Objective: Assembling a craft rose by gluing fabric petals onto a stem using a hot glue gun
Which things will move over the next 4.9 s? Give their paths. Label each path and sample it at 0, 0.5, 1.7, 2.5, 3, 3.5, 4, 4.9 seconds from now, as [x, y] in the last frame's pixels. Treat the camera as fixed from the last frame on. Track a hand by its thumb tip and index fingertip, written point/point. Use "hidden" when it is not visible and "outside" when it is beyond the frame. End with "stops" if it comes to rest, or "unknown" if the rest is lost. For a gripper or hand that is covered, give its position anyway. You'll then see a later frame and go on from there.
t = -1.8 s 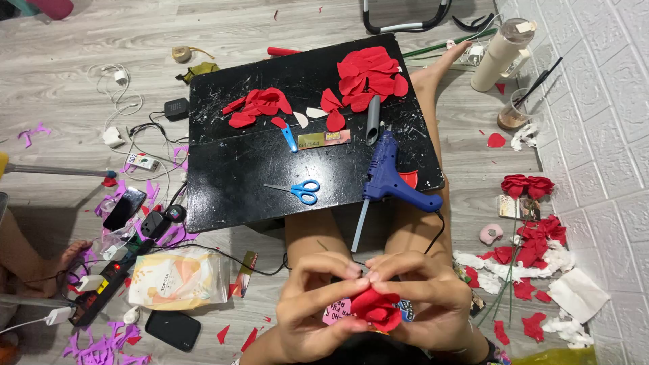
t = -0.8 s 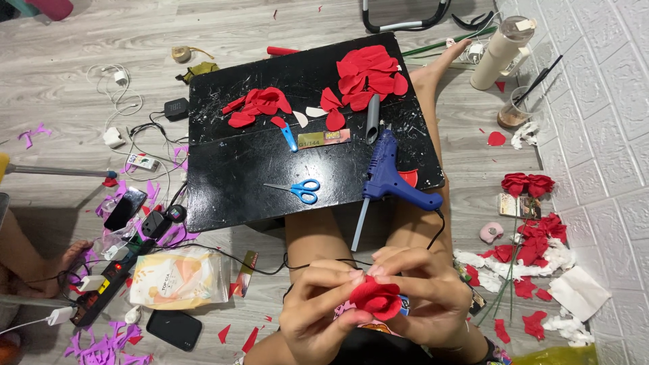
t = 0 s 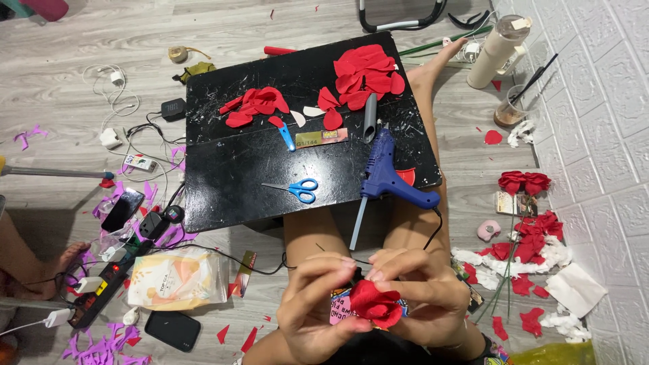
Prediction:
red fabric rose on green stem: [375, 303] [377, 289] [366, 288] [349, 269] [361, 271] [363, 279] [360, 291] [360, 303]
left hand: [364, 327]/[344, 272] [366, 320]/[355, 303] [358, 306]/[355, 322] [350, 301]/[360, 287] [299, 327]/[320, 305] [276, 334]/[281, 316] [344, 305]/[350, 271] [359, 324]/[342, 282]
right hand: [385, 324]/[381, 289] [382, 302]/[387, 275] [371, 304]/[382, 278] [358, 292]/[365, 265] [368, 295]/[375, 264] [367, 297]/[369, 264] [367, 304]/[369, 279] [372, 321]/[371, 285]

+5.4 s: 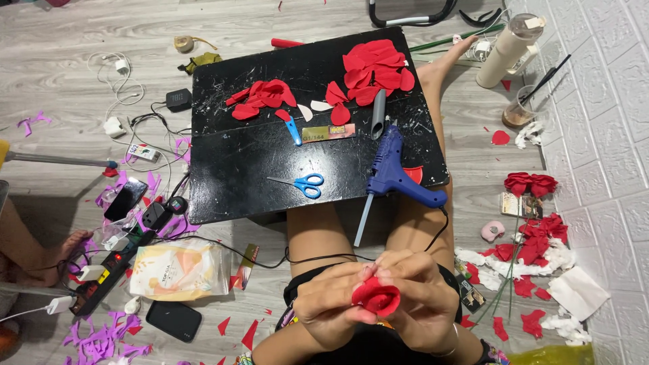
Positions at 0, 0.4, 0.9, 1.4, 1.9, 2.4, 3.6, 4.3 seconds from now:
red fabric rose on green stem: [376, 297] [377, 296] [371, 307] [370, 289] [386, 272] [372, 241] [318, 229] [291, 206]
left hand: [373, 317]/[365, 290] [360, 317]/[347, 296] [358, 320]/[353, 300] [366, 309]/[353, 299] [346, 279]/[347, 246] [358, 276]/[377, 234] [331, 259]/[328, 212] [291, 226]/[299, 193]
right hand: [386, 315]/[387, 283] [390, 305]/[379, 278] [381, 321]/[386, 295] [380, 303]/[382, 280] [402, 279]/[384, 253] [391, 239]/[351, 189] [339, 253]/[349, 244] [365, 203]/[367, 167]

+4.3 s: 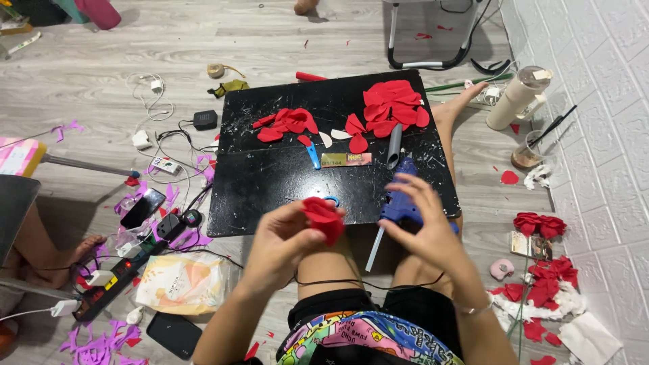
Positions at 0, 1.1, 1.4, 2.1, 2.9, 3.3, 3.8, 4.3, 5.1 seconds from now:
red fabric rose on green stem: [323, 218] [291, 283] [299, 287] [302, 291] [306, 285] [307, 283] [300, 264] [263, 234] [366, 231]
blue hot glue gun: [401, 201] [442, 331] [434, 331] [431, 334] [432, 332] [431, 328] [441, 319] [404, 193] [403, 197]
left hand: [323, 236]/[330, 208] [287, 301]/[283, 274] [294, 308]/[292, 278] [300, 309]/[298, 283] [301, 300]/[304, 275] [303, 298]/[304, 272] [289, 279]/[298, 251] [260, 254]/[268, 214] [367, 264]/[356, 215]
right hand: [384, 224]/[388, 190] [418, 287]/[422, 285] [454, 329]/[422, 321] [449, 335]/[422, 321] [449, 332]/[426, 323] [444, 331]/[426, 322] [453, 316]/[431, 299] [407, 221]/[422, 192] [361, 282]/[357, 286]

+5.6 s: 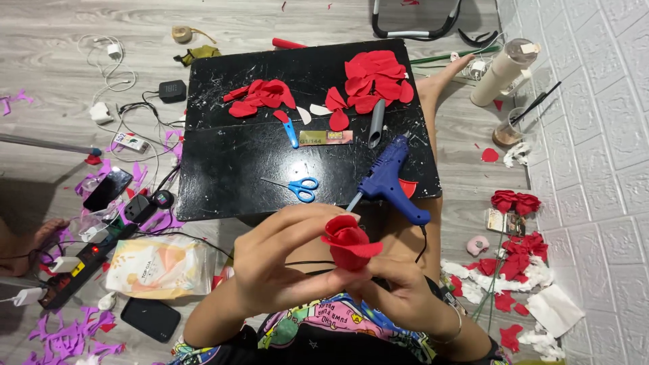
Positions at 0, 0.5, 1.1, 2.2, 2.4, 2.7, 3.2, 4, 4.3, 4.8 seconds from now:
red fabric rose on green stem: [350, 243] [358, 250] [351, 265] [355, 296] [360, 291] [356, 310] [391, 329] [376, 186] [367, 186] [359, 177]
left hand: [358, 276]/[336, 222] [368, 322]/[343, 227] [373, 309]/[355, 246] [367, 324]/[378, 299] outside/[369, 279] outside/[365, 283] [273, 324]/[266, 313] [268, 271]/[256, 271] [283, 263]/[286, 258] [305, 203]/[306, 186]
right hand: [359, 284]/[348, 285] [361, 295]/[348, 289] [360, 300]/[352, 287] [364, 305]/[360, 295] [358, 311]/[357, 308] [357, 314]/[358, 319] [382, 326]/[377, 315] [365, 222]/[360, 217] [360, 229]/[355, 224] [357, 232]/[356, 218]

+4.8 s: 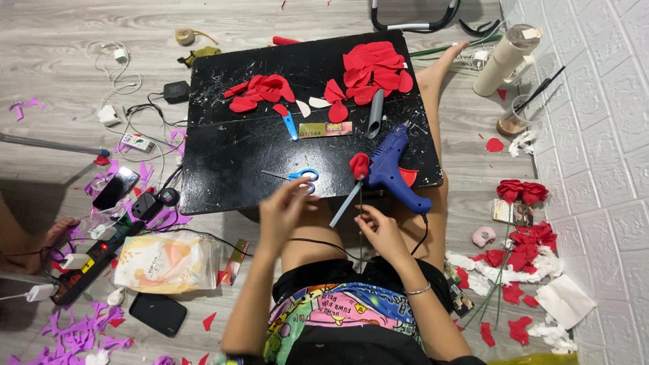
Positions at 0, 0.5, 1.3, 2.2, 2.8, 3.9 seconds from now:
blue-handled scissors: [295, 178] [295, 178] [298, 185] [412, 267] [409, 237] [399, 247]
red fabric petal: [281, 109] [283, 113] [278, 117] [366, 256] [375, 207] [345, 225]
left hand: [304, 189]/[303, 172] [274, 121]/[276, 115] [274, 130]/[278, 120] [381, 265]/[370, 256] [360, 221]/[366, 209] [344, 226]/[354, 219]
right hand: [358, 221]/[357, 208] [343, 236]/[337, 223] [306, 194]/[307, 181] [368, 265]/[370, 262] [373, 218]/[377, 216] [380, 249]/[377, 212]

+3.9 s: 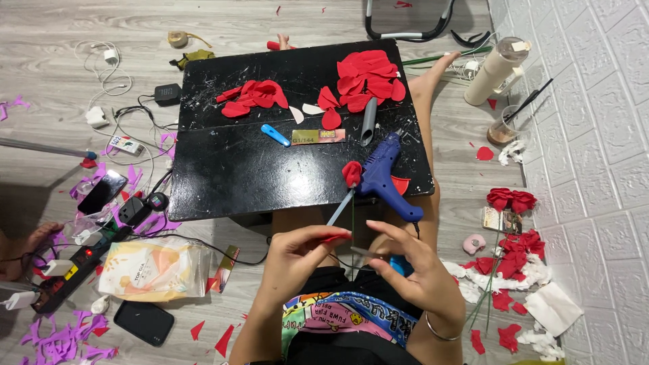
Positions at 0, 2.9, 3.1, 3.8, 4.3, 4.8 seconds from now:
blue-handled scissors: [390, 262] [396, 259] [400, 263] [383, 279] [379, 268] [380, 276]
red fabric petal: [336, 238] [368, 247] [378, 249] [356, 271] [348, 265] [354, 273]
right hand: [371, 263]/[368, 224] [372, 252]/[360, 232] [379, 256]/[371, 237] [367, 280]/[357, 259] [366, 254]/[359, 251] [361, 275]/[351, 245]

